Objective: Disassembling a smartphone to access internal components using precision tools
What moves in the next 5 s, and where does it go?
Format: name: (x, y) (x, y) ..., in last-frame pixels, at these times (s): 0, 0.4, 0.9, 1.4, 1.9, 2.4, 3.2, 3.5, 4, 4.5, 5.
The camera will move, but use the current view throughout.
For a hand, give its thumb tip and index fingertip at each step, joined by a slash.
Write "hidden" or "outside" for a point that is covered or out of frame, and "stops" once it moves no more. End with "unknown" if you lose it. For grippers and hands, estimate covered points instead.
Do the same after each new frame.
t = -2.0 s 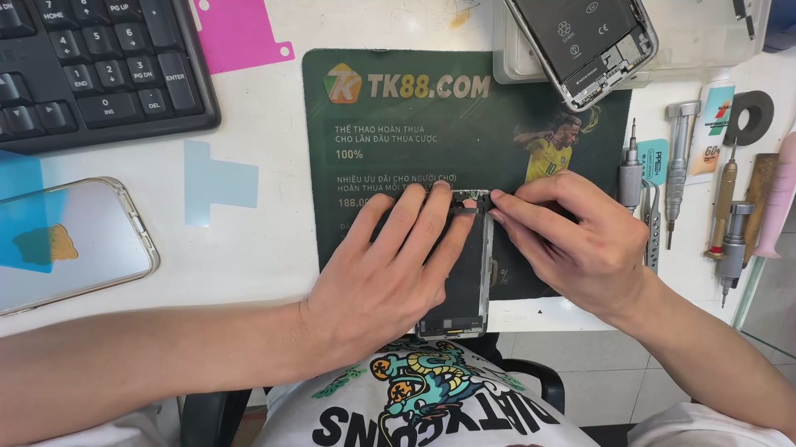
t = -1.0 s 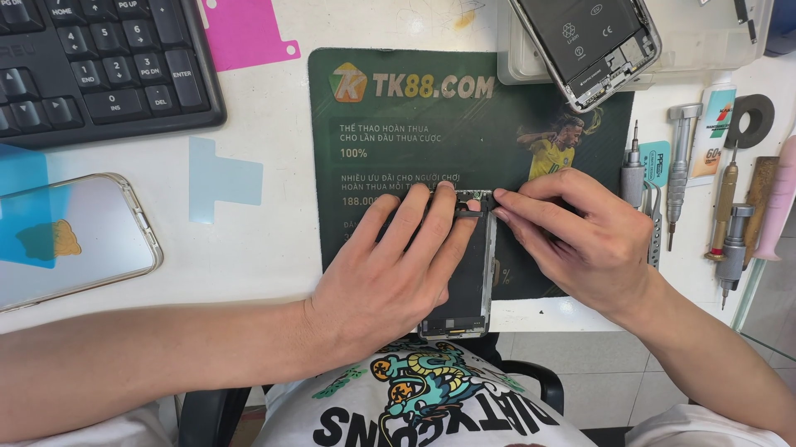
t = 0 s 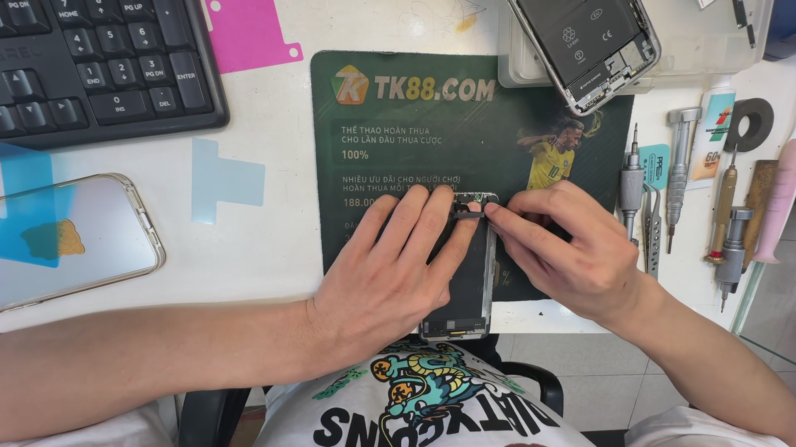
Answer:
silver precision screwdriver: (632, 187) (632, 187) (632, 187) (632, 187) (632, 187) (632, 187) (689, 274) (630, 138) (542, 206) (570, 175) (540, 139)
left hand: (442, 260)/(471, 210) (441, 267)/(468, 214) (435, 261)/(466, 213) (432, 261)/(463, 212) (428, 256)/(465, 209) (427, 253)/(467, 209) (434, 262)/(469, 206) stops
right hand: (504, 217)/(492, 207) (506, 214)/(494, 210) (518, 216)/(507, 205) (663, 187)/(659, 179) (732, 194)/(731, 183) (770, 190)/(774, 172) (675, 281)/(716, 265) (595, 129)/(706, 96) (519, 186)/(645, 214) (535, 177)/(639, 157) (522, 141)/(558, 139)

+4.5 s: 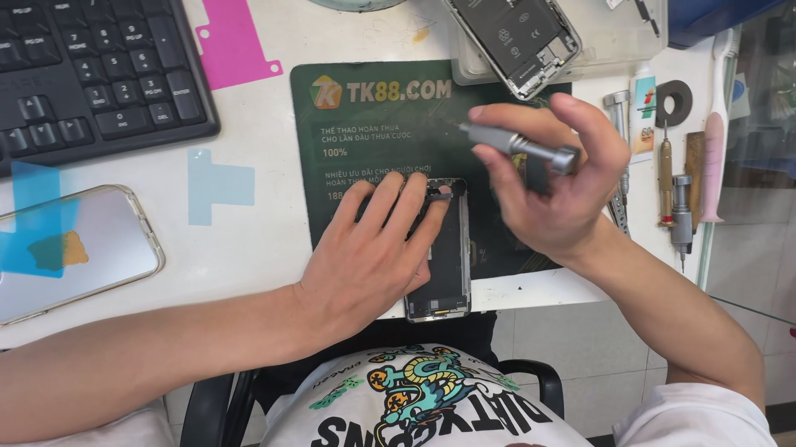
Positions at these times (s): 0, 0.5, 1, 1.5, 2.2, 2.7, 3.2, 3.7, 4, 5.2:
silver precision screwdriver: (512, 143) (488, 120) (496, 124) (505, 167) (492, 173) (516, 172) (737, 169) (685, 162) (670, 162) (670, 162)
gray precision screwdriver: (681, 223) (681, 223) (681, 223) (681, 223) (681, 223) (681, 223) (681, 223) (681, 223) (681, 223) (757, 121)
left hand: (410, 241)/(440, 191) (415, 242)/(434, 196) (417, 243)/(432, 194) (443, 222)/(430, 195) (442, 205)/(434, 190) stops
right hand: (486, 149)/(555, 114) (474, 123)/(500, 115) (478, 126)/(515, 104) (495, 154)/(529, 111) (479, 164)/(513, 119) (508, 161)/(547, 119) (744, 154)/(721, 168) (678, 157)/(681, 153) (742, 192)/(721, 170) outside/(765, 117)

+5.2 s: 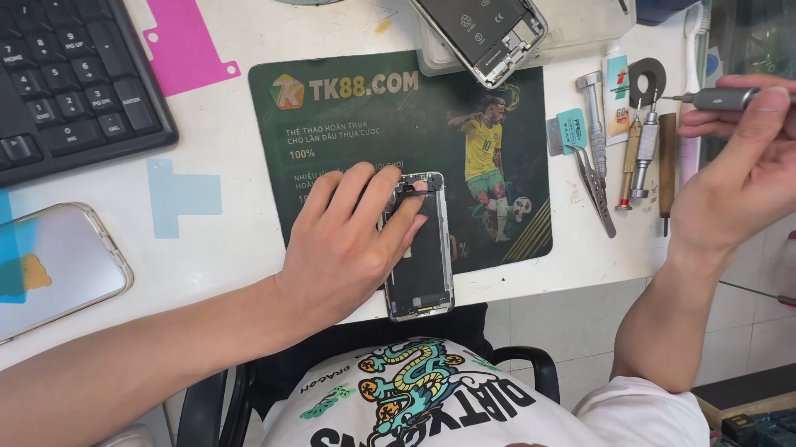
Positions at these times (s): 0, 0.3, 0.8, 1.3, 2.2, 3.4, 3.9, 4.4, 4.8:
gray precision screwdriver: (729, 99) (725, 99) (729, 91) (730, 88) (726, 89) (479, 168) (466, 167) stops
right hand: (780, 93)/(739, 94) (741, 88)/(745, 79) (691, 87)/(723, 81) (700, 81)/(785, 28) (700, 115)/(754, 38) (469, 171)/(500, 104) (452, 174)/(480, 106) stops

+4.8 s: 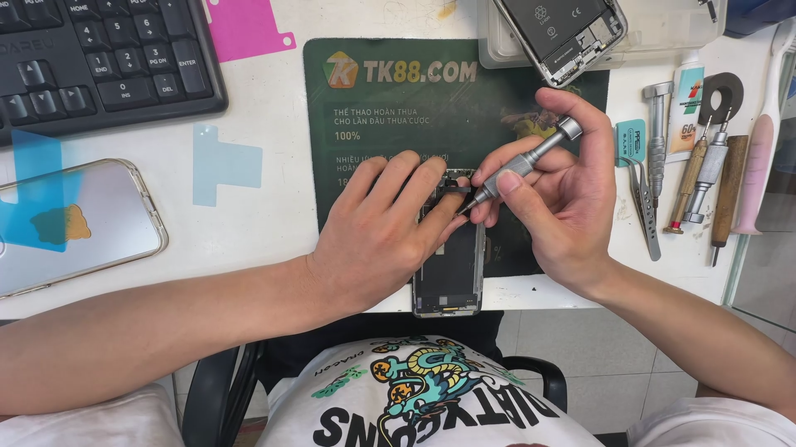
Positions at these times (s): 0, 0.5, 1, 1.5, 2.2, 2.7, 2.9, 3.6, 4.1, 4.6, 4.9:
gray precision screwdriver: (517, 169) (518, 169) (550, 161) (557, 164) (515, 195) (510, 193) (510, 191) (508, 191) (507, 191) (510, 192) (521, 196)
left hand: (465, 204)/(454, 187) (467, 205)/(454, 188) (463, 217)/(453, 187) (459, 264)/(455, 185) (453, 261)/(452, 186) (452, 256)/(451, 186) stops
right hand: (502, 173)/(541, 105) (503, 174)/(543, 106) (531, 163)/(583, 106) (538, 163)/(591, 126) (490, 206)/(547, 187) (484, 203)/(540, 187) (488, 202)/(542, 186) (487, 202)/(540, 183) (485, 202)/(540, 185) (489, 203)/(542, 187) (504, 205)/(559, 192)

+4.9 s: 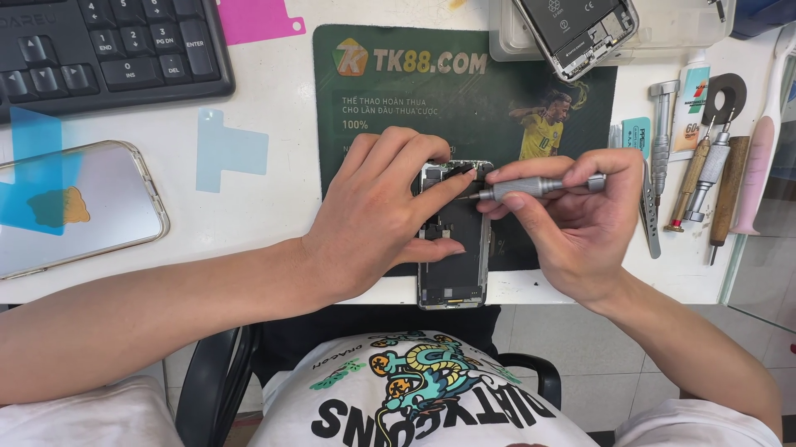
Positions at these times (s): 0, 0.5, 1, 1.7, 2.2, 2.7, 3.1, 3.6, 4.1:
gray precision screwdriver: (532, 187) (578, 165) (587, 216) (575, 223) stops
right hand: (514, 196)/(571, 184) (572, 157)/(628, 158) (575, 211)/(627, 189) (556, 221)/(605, 195) stops

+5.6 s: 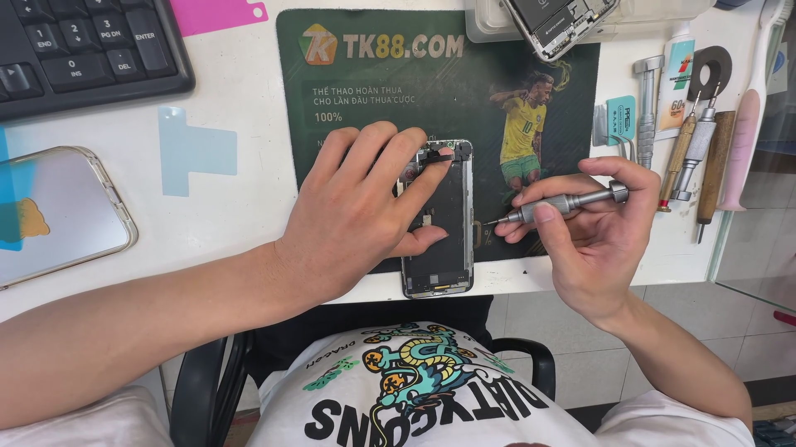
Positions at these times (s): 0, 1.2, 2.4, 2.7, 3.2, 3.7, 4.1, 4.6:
gray precision screwdriver: (556, 206) (614, 165) stops
curved metal tweezers: (624, 148) (624, 148) (624, 148) (624, 148) (624, 148) (624, 148) (649, 176) (634, 215)
right hand: (541, 203)/(586, 176) (568, 198)/(570, 198) (520, 175)/(521, 177) (560, 182)/(558, 172) outside (751, 158)/(747, 147) (634, 171)/(646, 159) (610, 212)/(637, 208)

